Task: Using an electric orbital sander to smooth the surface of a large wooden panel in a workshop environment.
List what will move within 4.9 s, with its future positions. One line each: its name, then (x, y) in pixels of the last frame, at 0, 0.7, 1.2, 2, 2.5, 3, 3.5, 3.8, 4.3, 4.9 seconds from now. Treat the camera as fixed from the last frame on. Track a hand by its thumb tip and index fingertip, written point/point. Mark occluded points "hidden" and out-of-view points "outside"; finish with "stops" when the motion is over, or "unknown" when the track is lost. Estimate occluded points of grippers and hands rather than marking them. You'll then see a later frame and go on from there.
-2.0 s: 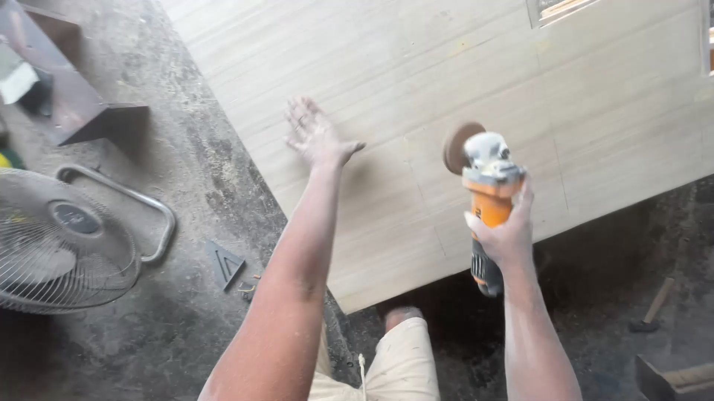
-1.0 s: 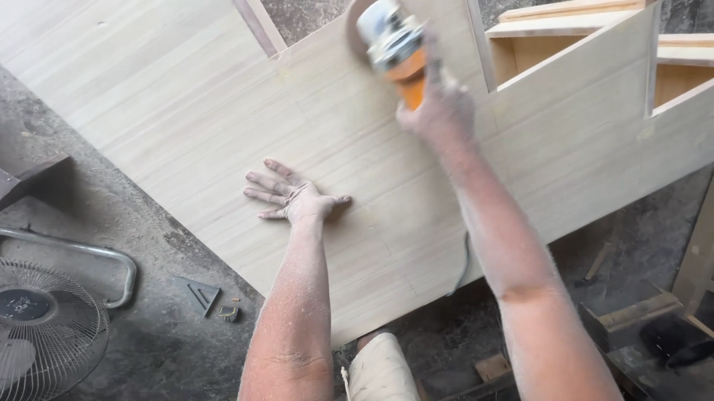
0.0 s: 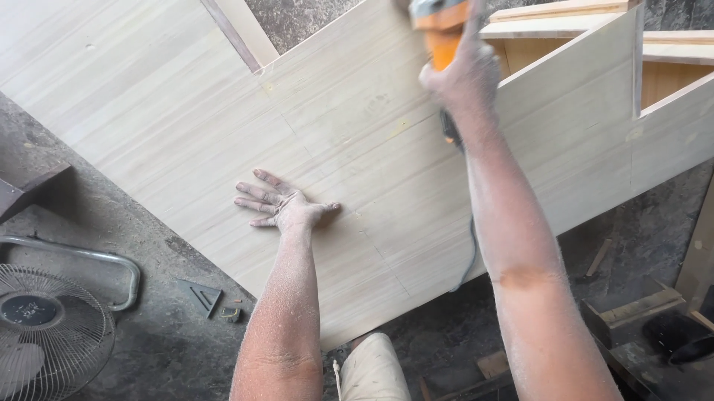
orange electric disc sander: (442, 25) (362, 63) (358, 73) (338, 88) (323, 104) (323, 114) (379, 74) (454, 46) (298, 146) (299, 124)
right hand: (438, 69)/outside (369, 101)/(388, 27) (363, 107)/(383, 29) (340, 121)/(361, 50) (331, 132)/(337, 68) (332, 143)/(335, 79) (383, 107)/(404, 42) (451, 78)/(485, 14) (336, 168)/(302, 114) (325, 151)/(304, 90)

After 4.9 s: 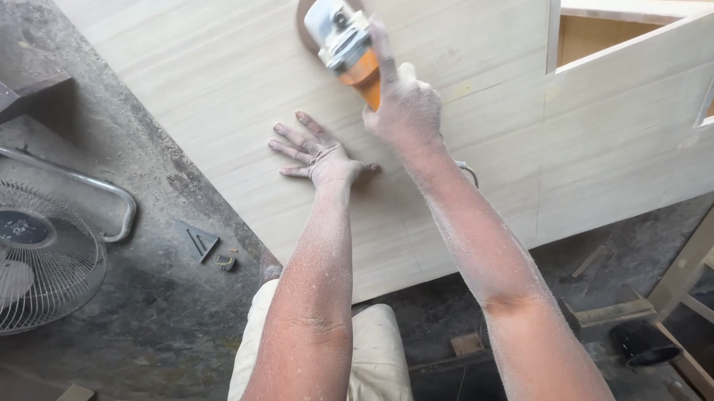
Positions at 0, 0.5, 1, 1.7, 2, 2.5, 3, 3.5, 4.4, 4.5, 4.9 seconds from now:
orange electric disc sander: (358, 69) (397, 83) (537, 52) (433, 107) (392, 100) (405, 93) (379, 98) (406, 125) (416, 153) (413, 163) (415, 182)
left hand: (381, 167)/(296, 116) (382, 164)/(294, 117) (380, 164)/(294, 117) (382, 165)/(295, 117) (383, 168)/(297, 116) (381, 166)/(299, 111) (347, 235)/(286, 182) stops
right hand: (376, 106)/(377, 29) (406, 122)/(422, 50) (523, 84)/(588, 27) (435, 142)/(464, 76) (404, 132)/(413, 68) (409, 126)/(435, 62) (380, 132)/(403, 80) (408, 153)/(433, 99) (412, 176)/(445, 132) (413, 185)/(437, 142) (418, 200)/(434, 163)

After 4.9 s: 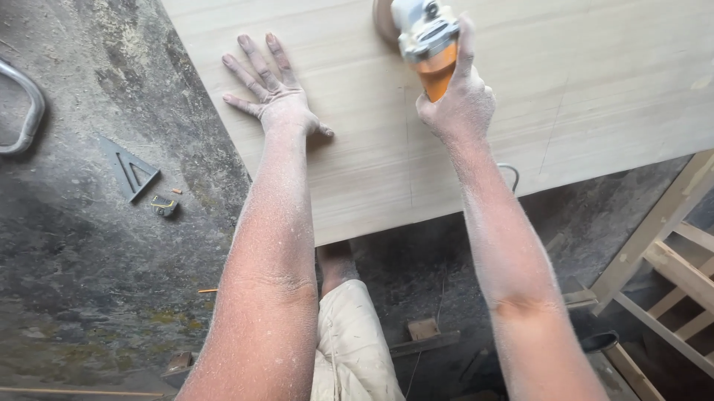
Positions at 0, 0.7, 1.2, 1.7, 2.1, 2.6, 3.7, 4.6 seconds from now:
orange electric disc sander: (435, 62) (445, 97) (459, 106) (431, 119) (464, 103) (430, 97) (436, 133) (422, 164)
left hand: (337, 138)/(268, 38) (340, 134)/(267, 37) (338, 136)/(268, 42) (340, 135)/(266, 41) (337, 136)/(275, 56) (340, 134)/(267, 40) (339, 133)/(292, 75) (346, 219)/(317, 151)
right hand: (431, 97)/(469, 24) (436, 128)/(483, 71) (444, 133)/(503, 86) (425, 146)/(461, 96) (452, 128)/(503, 85) (426, 127)/(463, 70) (427, 157)/(471, 117) (422, 185)/(449, 148)

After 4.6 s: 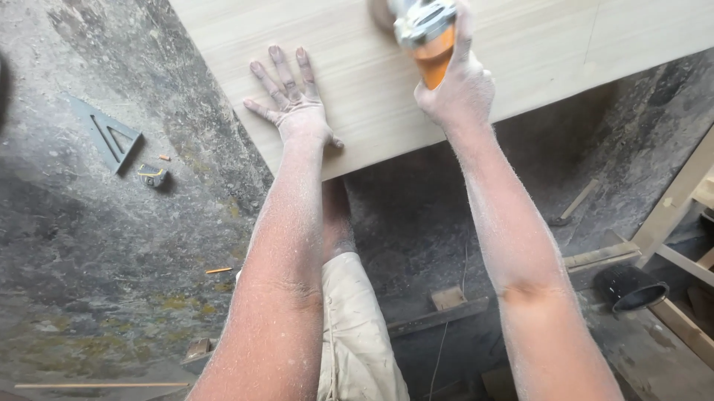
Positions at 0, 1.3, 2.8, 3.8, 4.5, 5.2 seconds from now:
orange electric disc sander: (433, 47) (450, 87) (455, 156) (474, 167) (460, 167) (507, 133)
left hand: (345, 143)/(299, 50) (348, 146)/(300, 49) (347, 145)/(291, 78) (349, 143)/(296, 62) (348, 143)/(293, 63) (351, 150)/(298, 52)
right hand: (434, 82)/(466, 9) (440, 115)/(488, 58) (443, 175)/(489, 137) (460, 183)/(508, 152) (452, 185)/(490, 154) (482, 150)/(548, 109)

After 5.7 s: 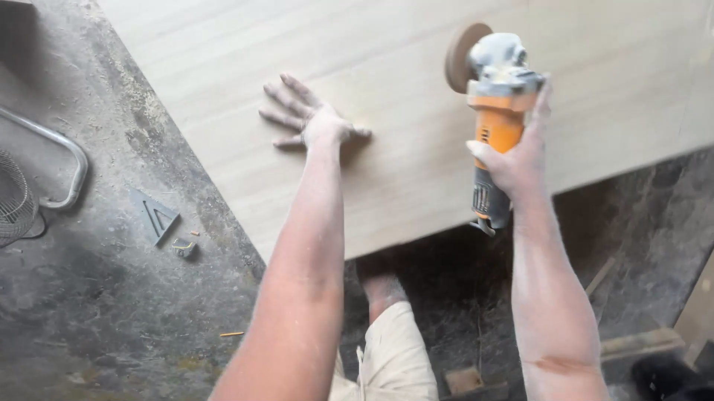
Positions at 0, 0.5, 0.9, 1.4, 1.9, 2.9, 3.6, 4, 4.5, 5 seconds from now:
orange electric disc sander: (499, 111) outside outside outside outside outside outside (344, 9) outside (368, 57)
left hand: (374, 129)/(280, 81) (376, 132)/(284, 84) (371, 138)/(284, 92) (372, 137)/(282, 92) (371, 136)/(282, 92) (367, 139)/(282, 86) (370, 136)/(280, 90) (371, 133)/(278, 85) (370, 135)/(278, 90) (360, 145)/(279, 83)
right hand: (474, 143)/(551, 77) outside outside outside outside (384, 27)/outside (494, 21)/outside (375, 57)/outside (502, 35)/outside (393, 95)/(391, 54)

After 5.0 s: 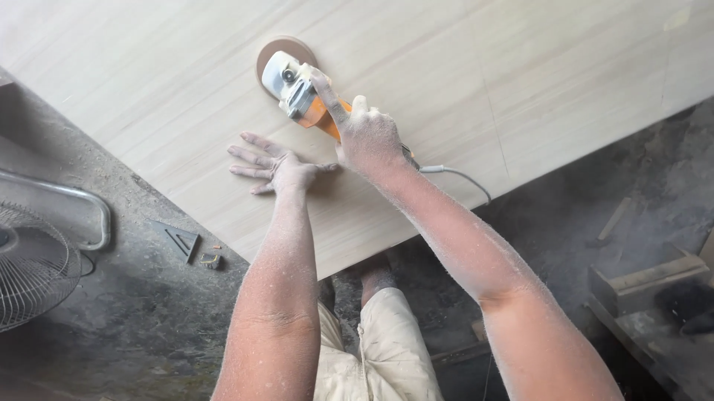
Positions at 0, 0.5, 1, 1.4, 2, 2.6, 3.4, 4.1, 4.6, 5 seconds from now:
orange electric disc sander: (314, 109) (462, 36) (337, 111) (439, 77) (408, 112) (426, 106) (411, 146) (417, 135) (407, 130) (365, 185)
left hand: (333, 173)/(243, 136) (343, 160)/(244, 141) (339, 158)/(244, 139) (340, 157)/(241, 136) (358, 205)/(275, 179) (368, 233)/(298, 201) (367, 231)/(296, 202) (365, 231)/(293, 203) (367, 233)/(296, 202) (358, 237)/(294, 202)
right hand: (347, 138)/(336, 102) (457, 79)/(507, 1) (359, 144)/(351, 83) (443, 115)/(474, 46) (417, 147)/(435, 91) (424, 135)/(454, 92) (416, 172)/(433, 127) (428, 165)/(437, 115) (410, 165)/(434, 122) (382, 213)/(379, 183)

